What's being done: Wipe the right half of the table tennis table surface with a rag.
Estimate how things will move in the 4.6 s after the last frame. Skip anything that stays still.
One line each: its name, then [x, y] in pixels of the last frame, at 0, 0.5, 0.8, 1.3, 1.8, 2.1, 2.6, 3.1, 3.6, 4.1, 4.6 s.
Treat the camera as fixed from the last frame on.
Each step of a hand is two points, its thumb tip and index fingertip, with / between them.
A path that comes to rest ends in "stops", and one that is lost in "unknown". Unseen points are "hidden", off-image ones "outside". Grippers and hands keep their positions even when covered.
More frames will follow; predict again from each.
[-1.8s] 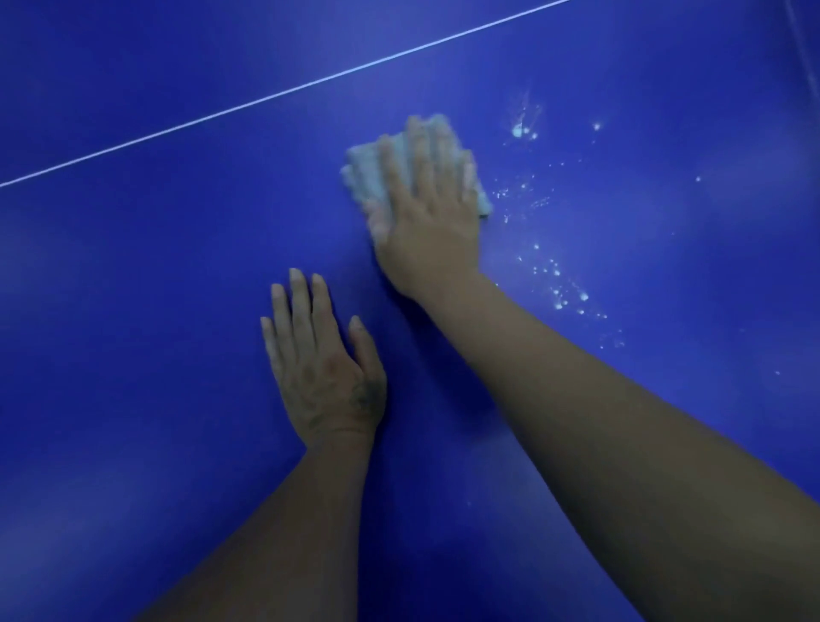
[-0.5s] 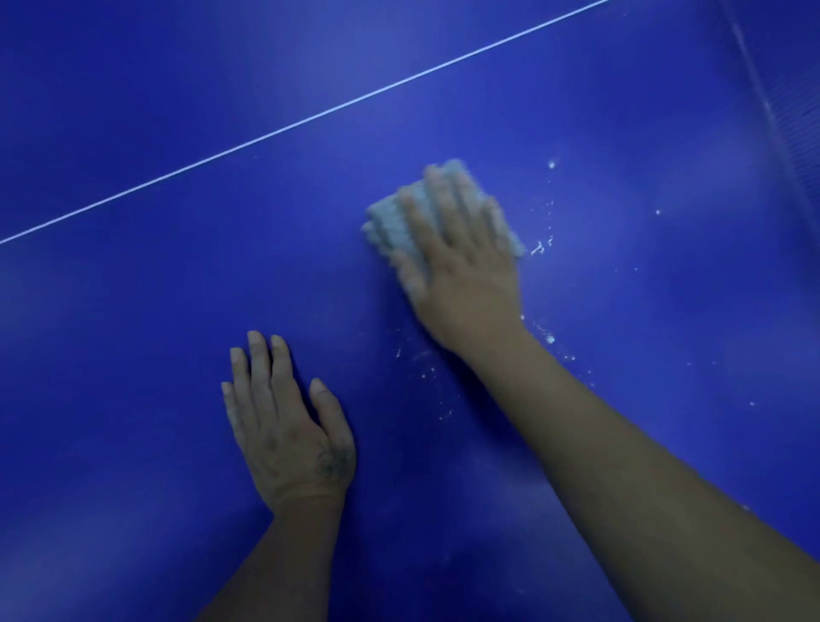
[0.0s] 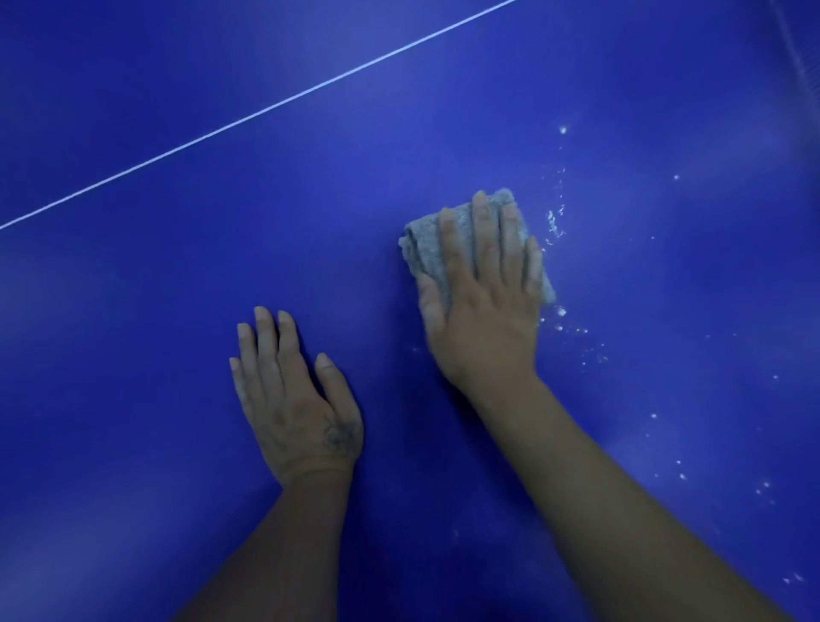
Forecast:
folded light blue-grey rag: [475, 254] [436, 328] [550, 341] [505, 409] [456, 498] [601, 533] outside outside outside [636, 559] [601, 448]
left hand: [309, 360]/[269, 320] [305, 355]/[271, 321] [312, 352]/[272, 318] [338, 477]/[308, 426] [333, 476]/[307, 427] [334, 480]/[309, 431] [484, 533]/[479, 478] [479, 524]/[477, 473] [476, 523]/[474, 472] [475, 509]/[459, 455] [443, 334]/[393, 291]
right hand: [432, 272]/[457, 210] [396, 356]/[404, 294] [505, 351]/[537, 294] [467, 415]/[488, 359] [419, 512]/[428, 458] [566, 523]/[605, 480] outside/[647, 601] outside/[659, 590] outside/[708, 583] [597, 571]/[612, 510] [566, 467]/[574, 409]

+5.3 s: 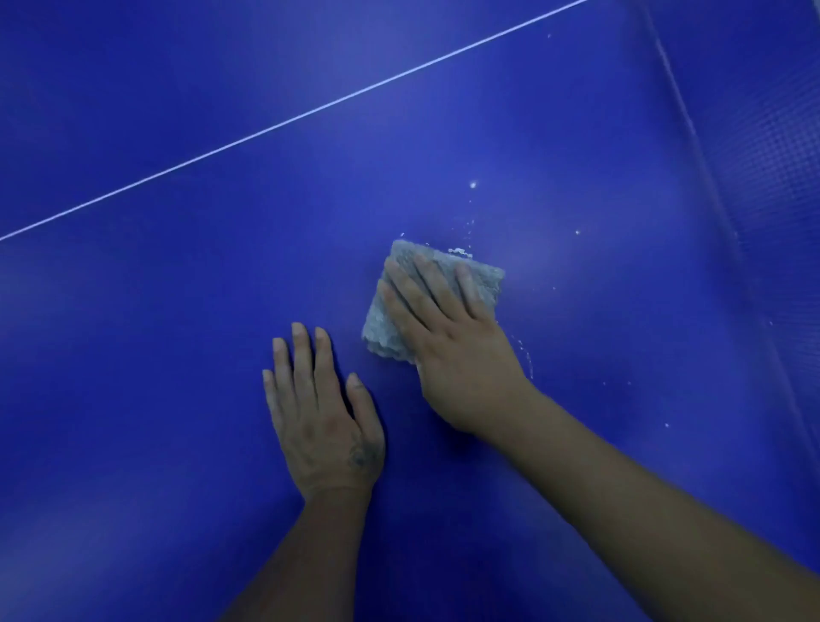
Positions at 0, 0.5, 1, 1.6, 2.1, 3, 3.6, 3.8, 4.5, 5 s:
folded light blue-grey rag: [432, 305] [417, 321] [397, 314] [451, 221] [499, 60] [527, 259] [390, 268] [431, 308] [589, 296] [617, 427]
left hand: [341, 377]/[306, 336] [344, 379]/[309, 335] [341, 376]/[307, 335] [342, 379]/[310, 337] [342, 380]/[310, 338] [344, 380]/[311, 337] [341, 378]/[316, 343] [341, 377]/[314, 342] [343, 380]/[315, 343] [384, 458]/[348, 414]
right hand: [424, 339]/[395, 276] [383, 343]/[378, 281] [355, 330]/[357, 273] [412, 241]/[406, 183] [463, 79]/[461, 24] [487, 264]/[505, 205] [371, 297]/[350, 247] [415, 338]/[390, 288] [544, 300]/[564, 241] [571, 427]/[598, 373]

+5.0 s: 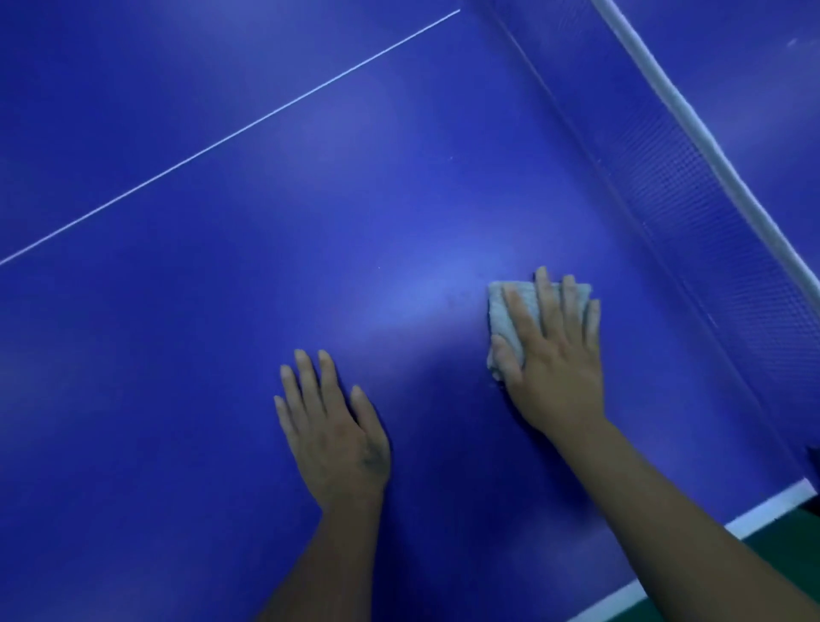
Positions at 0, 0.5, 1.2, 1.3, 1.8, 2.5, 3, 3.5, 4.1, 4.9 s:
folded light blue-grey rag: [538, 327] [394, 266] [480, 306] [443, 260] [446, 185] [559, 513] [685, 514] [621, 418] [524, 199] [617, 423]
left hand: [347, 388]/[312, 356] [347, 396]/[317, 362] [349, 397]/[318, 362] [349, 397]/[318, 362] [353, 399]/[321, 364] [356, 403]/[321, 366] [523, 398]/[495, 350] [512, 394]/[492, 348] [510, 396]/[494, 349] [499, 395]/[490, 354]
right hand: [501, 336]/[515, 287] [358, 279]/[371, 231] [435, 301]/[476, 256] [395, 259]/[433, 212] [404, 186]/[441, 142] [528, 507]/[558, 466] [644, 495]/[695, 462] [590, 427]/[600, 377] [494, 213]/[495, 164] [575, 428]/[595, 377]

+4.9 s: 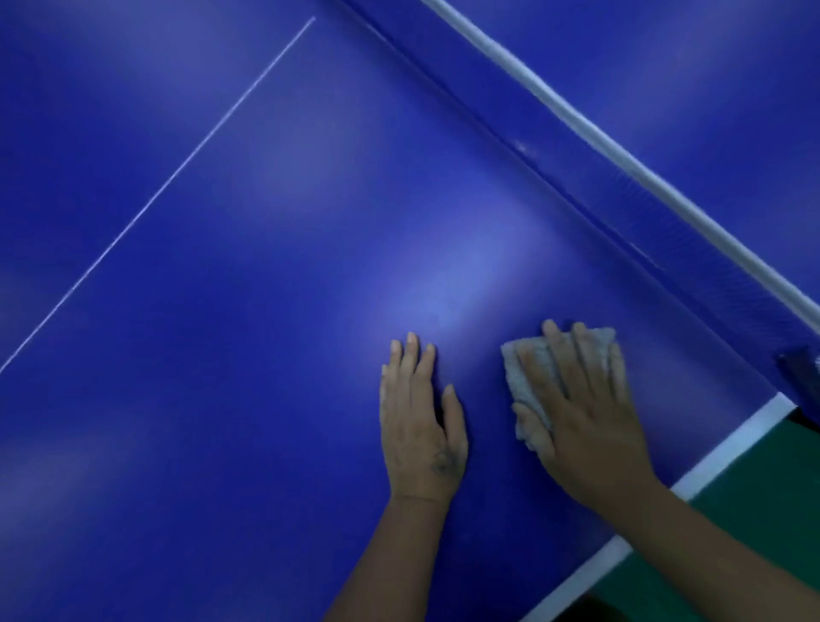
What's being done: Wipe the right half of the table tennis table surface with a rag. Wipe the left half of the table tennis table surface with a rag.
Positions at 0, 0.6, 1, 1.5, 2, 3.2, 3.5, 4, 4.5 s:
folded light blue-grey rag: [561, 382] [258, 220] [353, 385] [653, 436] [724, 460] outside outside outside outside
left hand: [437, 384]/[420, 346] [307, 441]/[277, 410] [291, 453]/[282, 425] [461, 448]/[441, 408] [507, 464]/[479, 415] [564, 470]/[539, 422] [799, 539]/[779, 470] outside outside
right hand: [524, 397]/[530, 341] [233, 253]/[217, 212] [356, 417]/[325, 379] [621, 439]/[623, 390] [684, 458]/[697, 401] outside outside outside outside

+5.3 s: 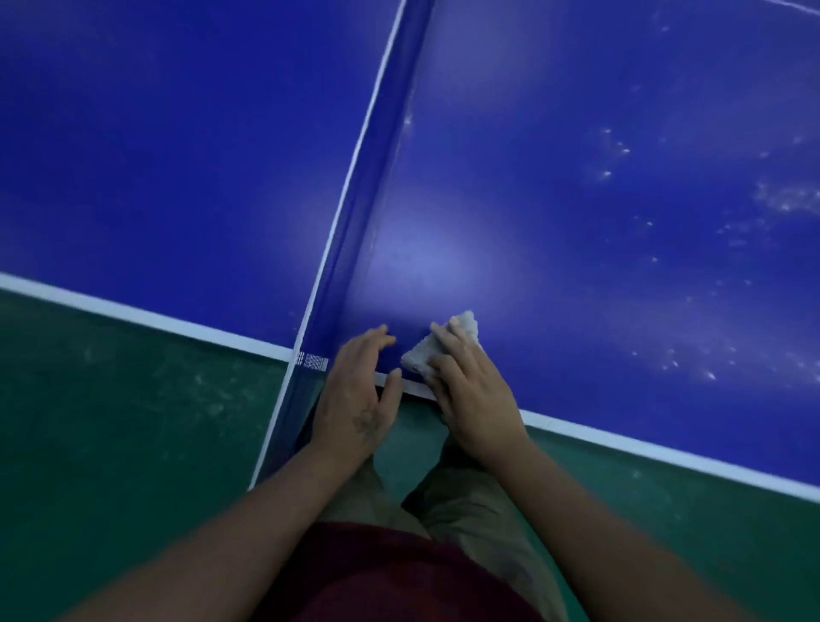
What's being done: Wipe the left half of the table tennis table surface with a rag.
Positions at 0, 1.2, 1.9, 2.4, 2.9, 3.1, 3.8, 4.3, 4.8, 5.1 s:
folded light blue-grey rag: [442, 346] [427, 140] [522, 21] outside outside outside [652, 22] [585, 66] [585, 10] [544, 107]
left hand: [396, 370]/[390, 340] [417, 283]/[398, 259] [454, 118]/[438, 91] [452, 123]/[437, 95] stops
right hand: [432, 372]/[436, 362] [415, 156]/[402, 117] [503, 22]/outside outside outside outside [627, 14]/outside [612, 51]/[626, 1] outside [543, 164]/[542, 137]

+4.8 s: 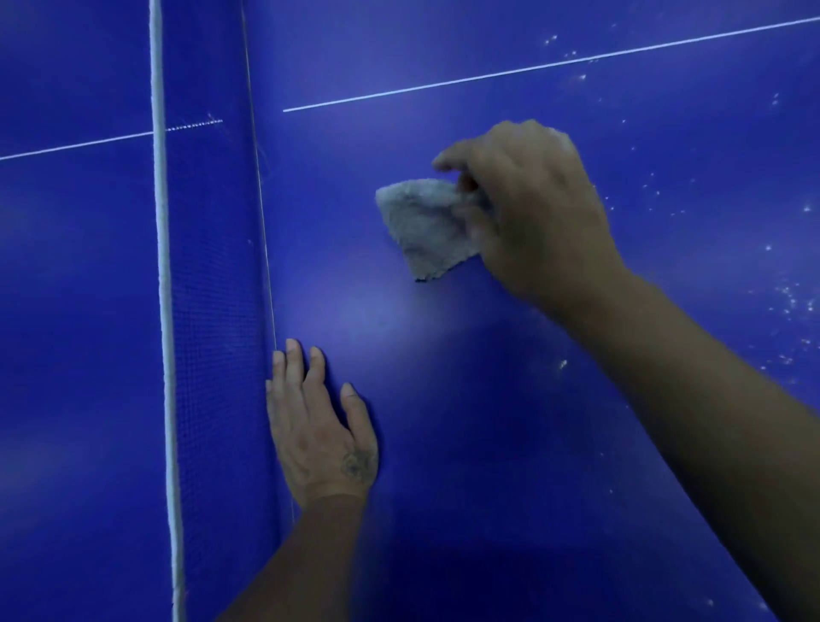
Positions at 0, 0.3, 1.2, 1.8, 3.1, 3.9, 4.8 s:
folded light blue-grey rag: [433, 227] [442, 328] [413, 178] [497, 130] [498, 392] [473, 510] [463, 604]
left hand: [334, 386]/[306, 354] [336, 386]/[306, 354] [334, 388]/[306, 353] [333, 391]/[306, 356] [332, 392]/[305, 356] [337, 528]/[313, 481] [340, 531]/[317, 480]
right hand: [476, 194]/[455, 162] [471, 404]/[455, 377] [362, 181]/[391, 121] [451, 117]/[499, 68] [461, 391]/[480, 333] [431, 518]/[444, 458] [419, 611]/[430, 543]

